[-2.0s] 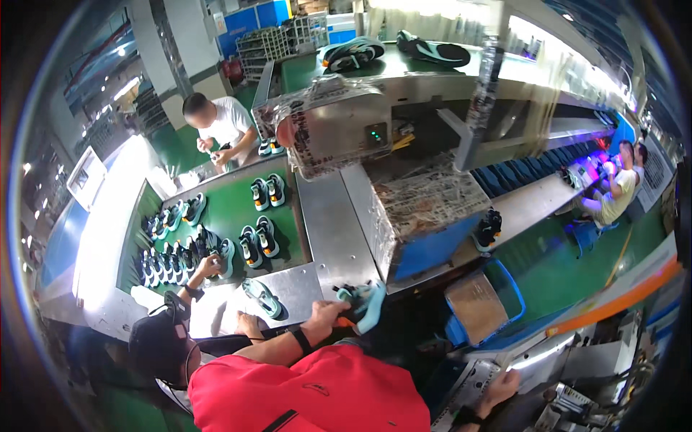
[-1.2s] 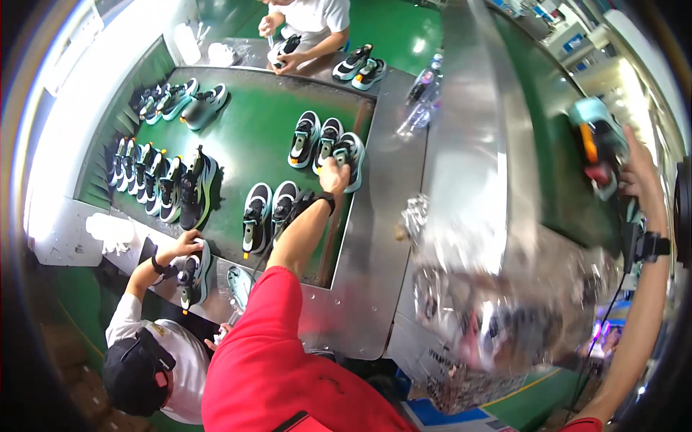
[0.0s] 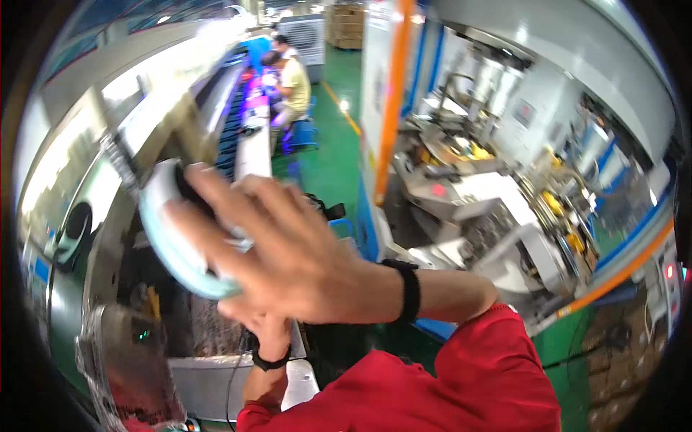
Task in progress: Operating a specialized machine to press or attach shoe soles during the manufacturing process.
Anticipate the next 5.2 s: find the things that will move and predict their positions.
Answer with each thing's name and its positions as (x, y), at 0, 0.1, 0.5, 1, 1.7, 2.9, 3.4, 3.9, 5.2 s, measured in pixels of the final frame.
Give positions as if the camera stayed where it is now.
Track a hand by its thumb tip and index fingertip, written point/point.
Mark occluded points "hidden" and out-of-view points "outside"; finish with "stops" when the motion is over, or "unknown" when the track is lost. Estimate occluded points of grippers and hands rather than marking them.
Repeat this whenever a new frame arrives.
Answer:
black and mint sneaker: (195, 230) (333, 221) (522, 252) (566, 304) (506, 225) hidden hidden hidden hidden
black and mint sneaker: hidden hidden (563, 232) (516, 216) (483, 220) (304, 404) (180, 417) (162, 416) (162, 416)
black and mint sneaker: (58, 319) (58, 319) (58, 319) (58, 319) (58, 319) (58, 319) (58, 319) (56, 325) (551, 271)
left hand: (277, 300)/(242, 281) (342, 270)/(324, 243) (515, 252)/(505, 245) (514, 231)/(506, 225) (442, 255)/(439, 250) (304, 408)/(308, 409) (190, 417)/(196, 418) (226, 398)/(223, 393) (536, 251)/(524, 245)
right hand: (236, 300)/(186, 211) (380, 247)/(408, 167) (530, 266)/(534, 255) (576, 303)/(584, 299) (514, 214)/(521, 212) (381, 230)/(378, 224) (68, 251)/(54, 231) (62, 298)/(42, 278) (560, 285)/(568, 274)

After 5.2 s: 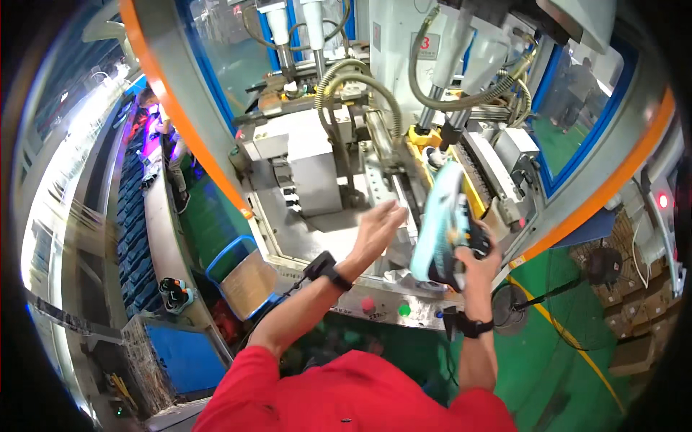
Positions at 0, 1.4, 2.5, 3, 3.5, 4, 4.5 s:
black and mint sneaker: (446, 227) (366, 170) hidden hidden hidden hidden hidden
black and mint sneaker: (437, 160) (230, 294) outside outside stops
black and mint sneaker: hidden hidden hidden hidden hidden (117, 369) (328, 250)
left hand: (403, 211)/(394, 202) (232, 331)/(234, 328) outside outside outside (122, 393)/(133, 358) (320, 277)/(312, 249)
right hand: (459, 249)/(474, 223) (363, 169)/(366, 155) (72, 329)/(64, 336) unknown

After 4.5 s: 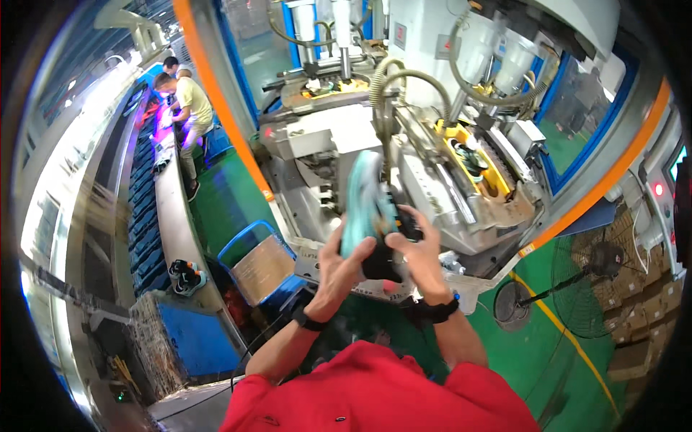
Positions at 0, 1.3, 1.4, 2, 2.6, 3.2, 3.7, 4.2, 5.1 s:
black and mint sneaker: (373, 216) (414, 159) (411, 159) (402, 158) hidden hidden hidden hidden hidden
black and mint sneaker: (469, 160) (282, 201) (270, 211) (259, 354) outside outside stops
left hand: (367, 240)/(355, 217) (259, 254)/(262, 248) (255, 264)/(257, 258) (268, 371)/(273, 369) outside (201, 402)/(209, 382) (218, 374)/(215, 365) (230, 429)/(239, 422) (206, 411)/(209, 398)
right hand: (388, 238)/(397, 211) (411, 142)/(425, 134) (410, 142)/(424, 134) (346, 255)/(341, 252) (230, 231)/(225, 228) (152, 296)/(154, 294) (149, 301)/(150, 298) (145, 306)/(146, 303) (146, 309)/(146, 305)

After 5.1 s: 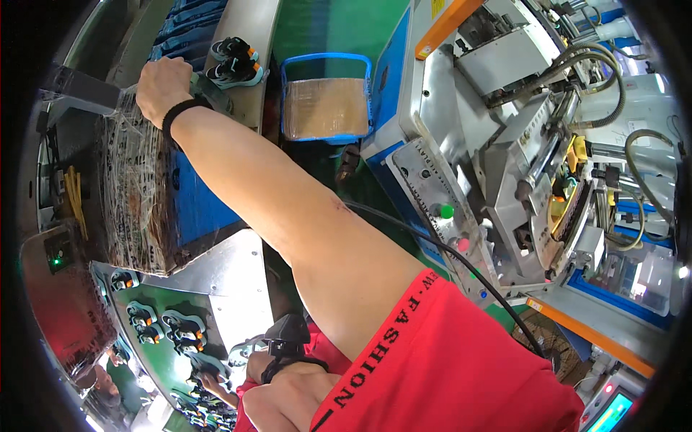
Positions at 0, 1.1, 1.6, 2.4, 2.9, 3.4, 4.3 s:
left hand: outside (324, 378)/(349, 351) (288, 350)/(314, 311) (293, 431)/(310, 426) outside (267, 366)/(308, 337) (280, 370)/(311, 339)
right hand: (151, 94)/(156, 88) (148, 97)/(156, 95) (164, 72)/(171, 75) (163, 61)/(180, 61) (161, 69)/(174, 71) stops

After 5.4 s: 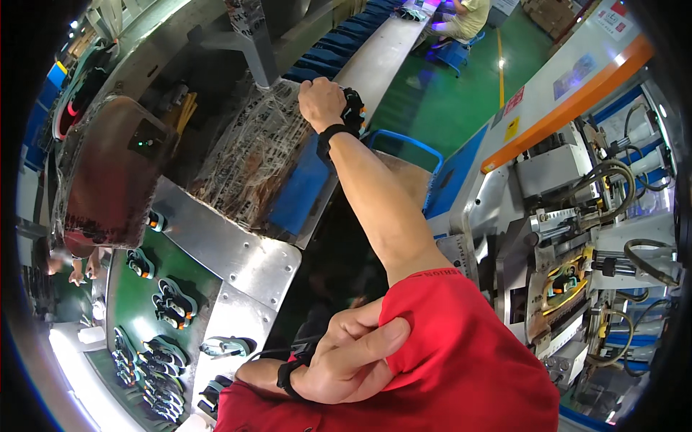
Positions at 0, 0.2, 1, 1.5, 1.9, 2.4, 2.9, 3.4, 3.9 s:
left hand: (393, 331)/(431, 290) (385, 337)/(429, 301) (408, 428)/(465, 407) (418, 405)/(462, 383) outside/(410, 431) (401, 350)/(420, 336) (405, 307)/(439, 276) (400, 309)/(428, 282) (382, 326)/(380, 286)
right hand: (308, 82)/(313, 94) (303, 82)/(310, 93) (305, 81)/(310, 90) (304, 81)/(309, 96) (295, 86)/(300, 95) (303, 82)/(305, 88) (315, 83)/(317, 93) (309, 85)/(314, 92) (321, 83)/(328, 92)

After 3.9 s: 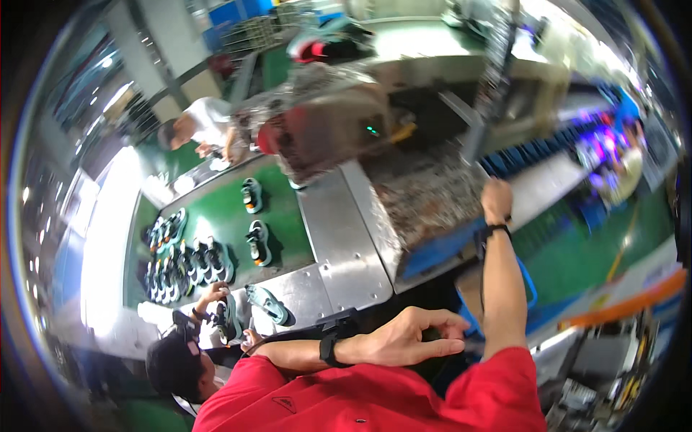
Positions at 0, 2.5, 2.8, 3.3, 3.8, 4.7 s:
black and mint sneaker: (330, 43) outside outside hidden outside outside
black and mint sneaker: outside outside outside outside (547, 410) (419, 338)
left hand: (456, 351)/(469, 328) outside outside outside (547, 391)/(548, 387) (400, 337)/(399, 335)
right hand: (493, 179)/(493, 188) outside outside unknown

